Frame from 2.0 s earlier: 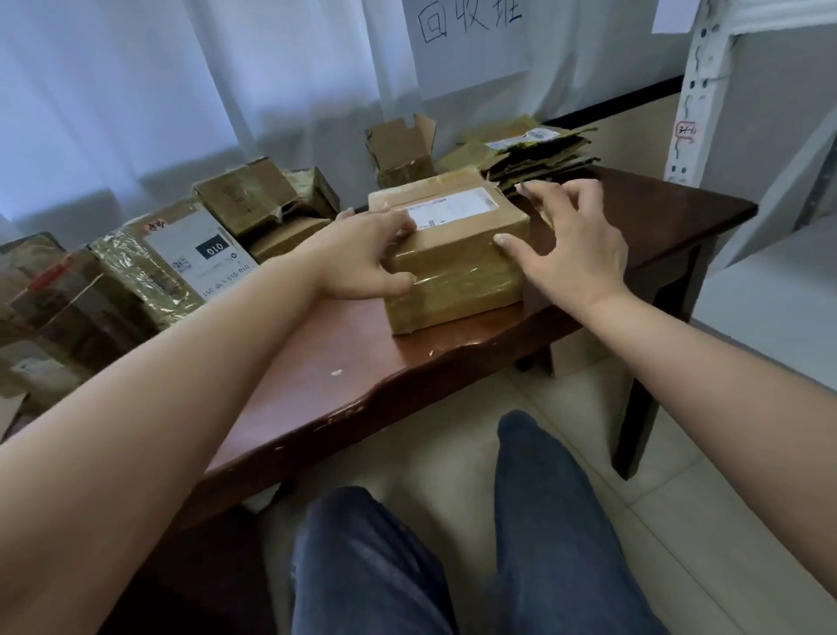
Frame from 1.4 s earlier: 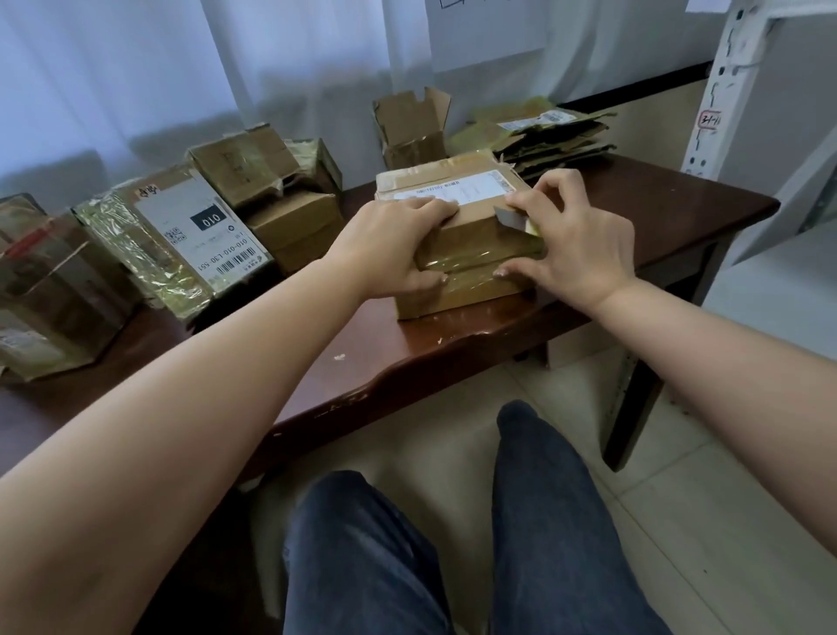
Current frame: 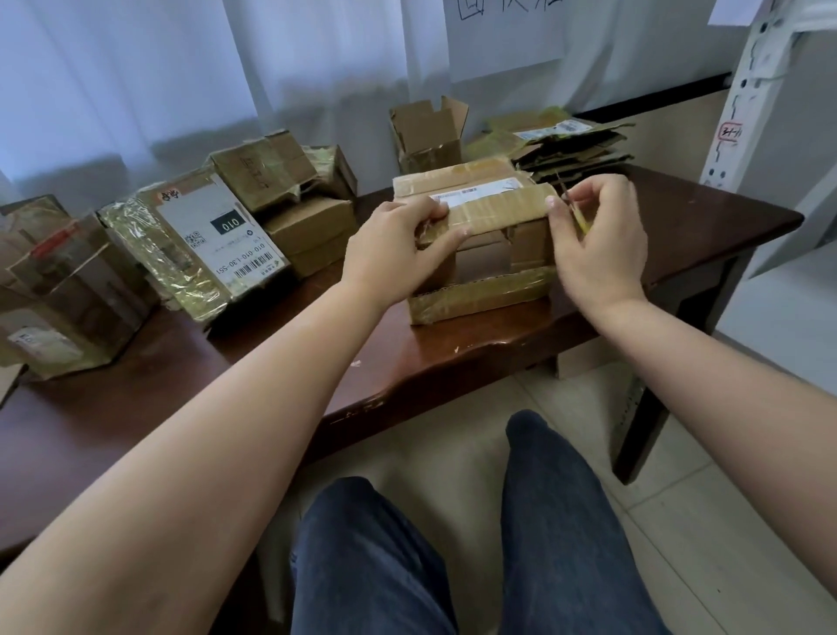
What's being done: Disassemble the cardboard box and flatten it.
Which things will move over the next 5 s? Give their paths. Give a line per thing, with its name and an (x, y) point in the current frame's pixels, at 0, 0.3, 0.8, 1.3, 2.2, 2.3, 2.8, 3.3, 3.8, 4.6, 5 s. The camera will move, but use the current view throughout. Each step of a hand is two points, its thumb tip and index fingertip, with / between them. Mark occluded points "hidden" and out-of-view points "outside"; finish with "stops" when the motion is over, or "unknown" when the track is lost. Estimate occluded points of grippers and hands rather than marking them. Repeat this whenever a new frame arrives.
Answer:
cardboard box with white shipping label: (476, 238) (478, 239) (477, 238) (483, 248) (477, 269) (475, 261) (474, 264) (469, 280) (463, 279) (470, 264) (521, 203)
yellow utility knife: (574, 209) (528, 282) (549, 231) (610, 244) (638, 188) (620, 163) (541, 217) (486, 256) (482, 254) (541, 237) (601, 193)
left hand: (465, 226)/(447, 207) (461, 274)/(440, 198) (479, 267)/(438, 208) (432, 297)/(429, 192) (461, 281)/(463, 282) (445, 238)/(457, 267) (460, 241)/(435, 212) (468, 270)/(438, 236) (473, 266)/(448, 235) (449, 268)/(379, 258) (497, 191)/(444, 174)
right hand: (556, 197)/(575, 192) (511, 279)/(511, 281) (499, 248)/(572, 202) (563, 247)/(571, 233) (605, 192)/(583, 200) (597, 167)/(569, 179) (470, 212)/(461, 204) (490, 255)/(472, 234) (486, 256)/(477, 231) (503, 244)/(555, 251) (561, 190)/(603, 206)

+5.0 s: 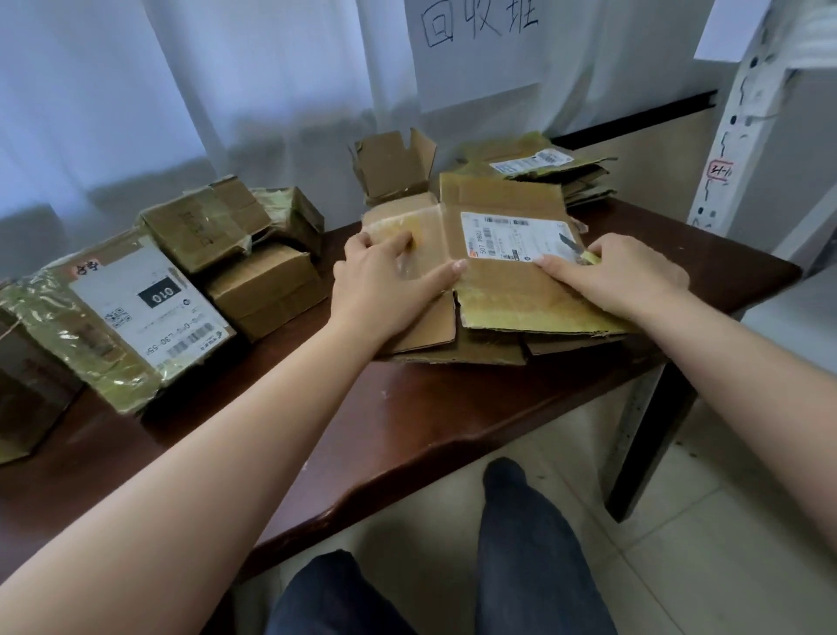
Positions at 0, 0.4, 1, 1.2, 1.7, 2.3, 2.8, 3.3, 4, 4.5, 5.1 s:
cardboard box with white shipping label: (490, 268) (555, 142) (510, 150) (499, 174) (496, 190) (502, 193) (506, 150) (511, 157) stops
taped cardboard box with barcode: (395, 166) (395, 166) (395, 166) (395, 166) (395, 166) (395, 166) (395, 166) (395, 166) (387, 195) (401, 198) (387, 208)
yellow utility knife: (582, 251) (649, 117) (557, 126) (537, 161) (530, 174) (538, 184) (559, 145) (479, 164) (340, 193) (380, 200) (368, 224)
left hand: (462, 259)/(406, 230) (537, 140)/(497, 113) (510, 151)/(471, 146) (507, 175)/(479, 163) (518, 187)/(488, 183) (514, 196)/(478, 192) (520, 159)/(490, 158) (399, 228)/(388, 221) (202, 339)/(212, 313) (250, 302)/(263, 286) (268, 286)/(280, 273)
right hand: (536, 251)/(585, 260) (611, 118)/(666, 118) (533, 132)/(557, 125) (517, 161)/(530, 153) (517, 176)/(527, 165) (535, 182)/(536, 174) (557, 145)/(556, 138) (475, 168)/(479, 167) (327, 210)/(352, 173) (370, 215)/(414, 157) (383, 242)/(374, 226)

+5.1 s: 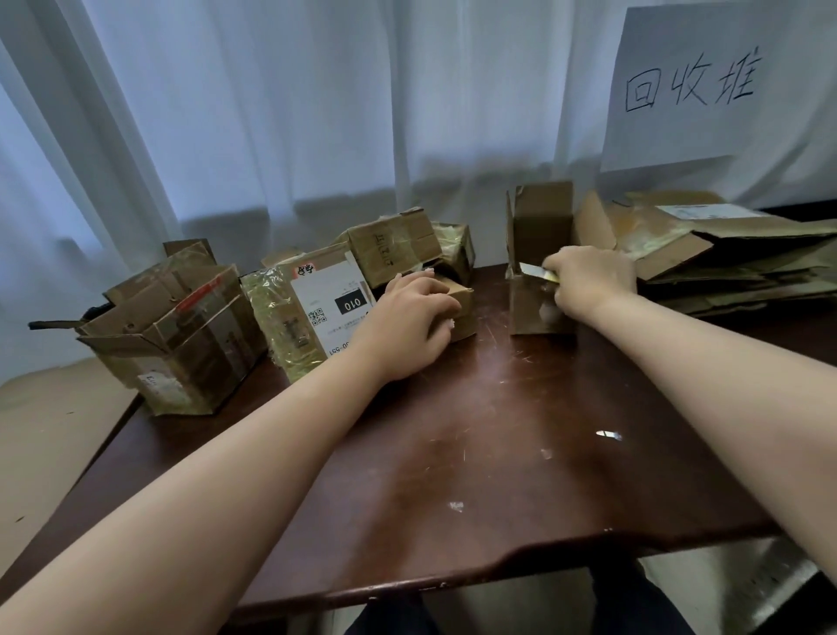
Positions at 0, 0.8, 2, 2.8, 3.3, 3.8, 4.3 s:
taped cardboard box with barcode: (552, 259) (578, 242) (558, 373) (548, 363) (550, 357) (546, 350) (546, 348)
yellow utility knife: (541, 274) (722, 143) (669, 247) (704, 347) (681, 381) (666, 357) (661, 351)
left hand: (447, 317)/(457, 306) (485, 181)/(512, 228) (509, 332)/(523, 316) (606, 319)/(596, 276) (608, 332)/(610, 311) (615, 321)/(611, 301) (614, 320)/(613, 301)
right hand: (555, 295)/(546, 276) (673, 167)/(663, 195) (631, 232)/(611, 285) (704, 353)/(699, 363) (683, 373)/(682, 385) (673, 361)/(667, 371) (673, 360)/(666, 366)

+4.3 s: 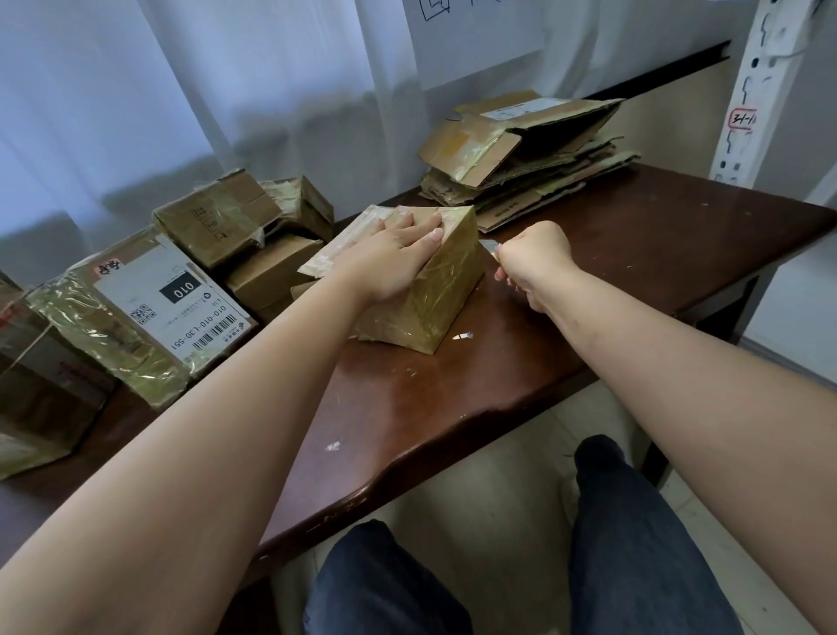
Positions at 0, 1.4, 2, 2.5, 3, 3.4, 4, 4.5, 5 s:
taped cardboard box with barcode: (405, 278) (390, 294) (406, 281) (407, 281) (409, 283) (410, 283) (459, 272) (448, 266) (447, 266)
yellow utility knife: (493, 249) (484, 302) (499, 304) (489, 309) (492, 308) (484, 322) (553, 300) (560, 298) (545, 292)
left hand: (437, 231)/(440, 214) (410, 295)/(433, 243) (445, 267)/(450, 232) (444, 265)/(450, 232) (445, 266)/(451, 232) (447, 267)/(451, 233) (458, 277)/(471, 256) (470, 252)/(466, 216) (467, 256)/(477, 226)
right hand: (503, 253)/(502, 260) (490, 309)/(487, 304) (494, 305)/(502, 296) (488, 311)/(495, 306) (489, 310)/(497, 303) (490, 326)/(490, 317) (550, 302)/(556, 297) (551, 295)/(548, 289) (540, 291)/(535, 288)

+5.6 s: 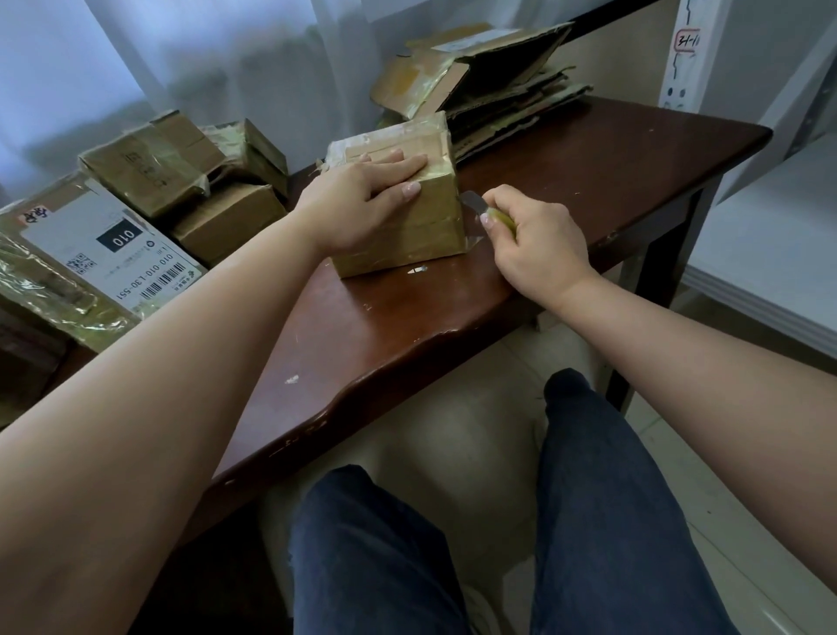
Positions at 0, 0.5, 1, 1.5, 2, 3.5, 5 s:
taped cardboard box with barcode: (396, 196) (394, 198) (392, 195) (392, 194) (389, 206) (404, 189) (391, 239)
yellow utility knife: (490, 212) (484, 233) (470, 219) (417, 251) (447, 274) (493, 190) (480, 141)
left hand: (414, 183)/(425, 153) (412, 184)/(424, 155) (381, 214)/(377, 167) (382, 189)/(373, 159) (392, 239)/(371, 173) (362, 151)/(342, 148) (376, 240)/(392, 255)
right hand: (487, 212)/(479, 207) (494, 230)/(483, 223) (450, 212)/(448, 217) (423, 247)/(409, 212) (424, 271)/(417, 262) (478, 189)/(484, 205) (478, 158)/(462, 160)

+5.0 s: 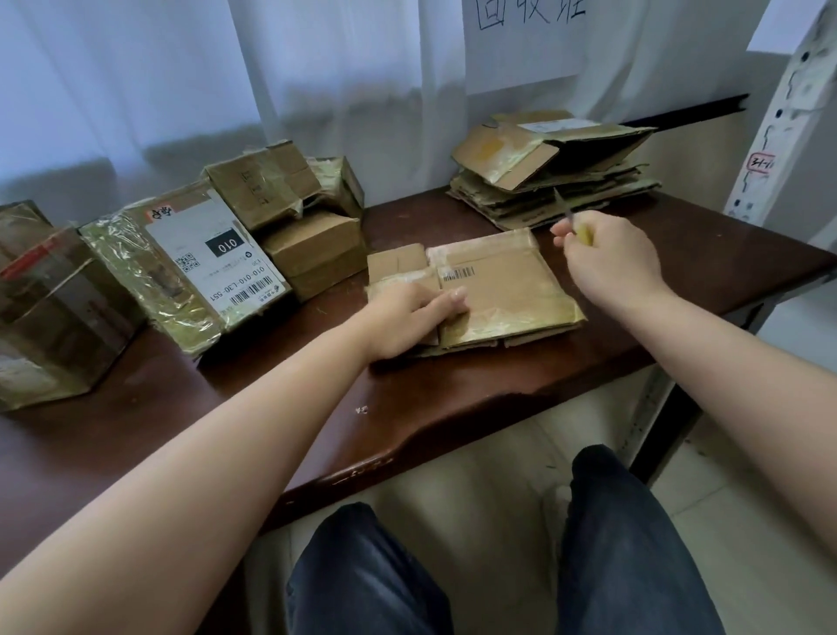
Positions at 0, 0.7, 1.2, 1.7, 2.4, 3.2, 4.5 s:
taped cardboard box with barcode: (473, 292) (461, 305) (457, 305) (457, 307) (466, 279) (492, 157) (534, 178)
yellow utility knife: (574, 221) (483, 287) (477, 280) (475, 275) (566, 181) (586, 138) (564, 163)
left hand: (462, 291)/(468, 306) (470, 311)/(447, 269) (479, 306)/(445, 259) (476, 304)/(447, 258) (416, 243)/(372, 211) (453, 165)/(410, 138) (531, 173)/(513, 161)
right hand: (570, 236)/(551, 234) (470, 288)/(466, 262) (474, 281)/(490, 250) (480, 277)/(509, 249) (561, 187)/(547, 198) (551, 138)/(573, 159) (558, 162)/(549, 154)

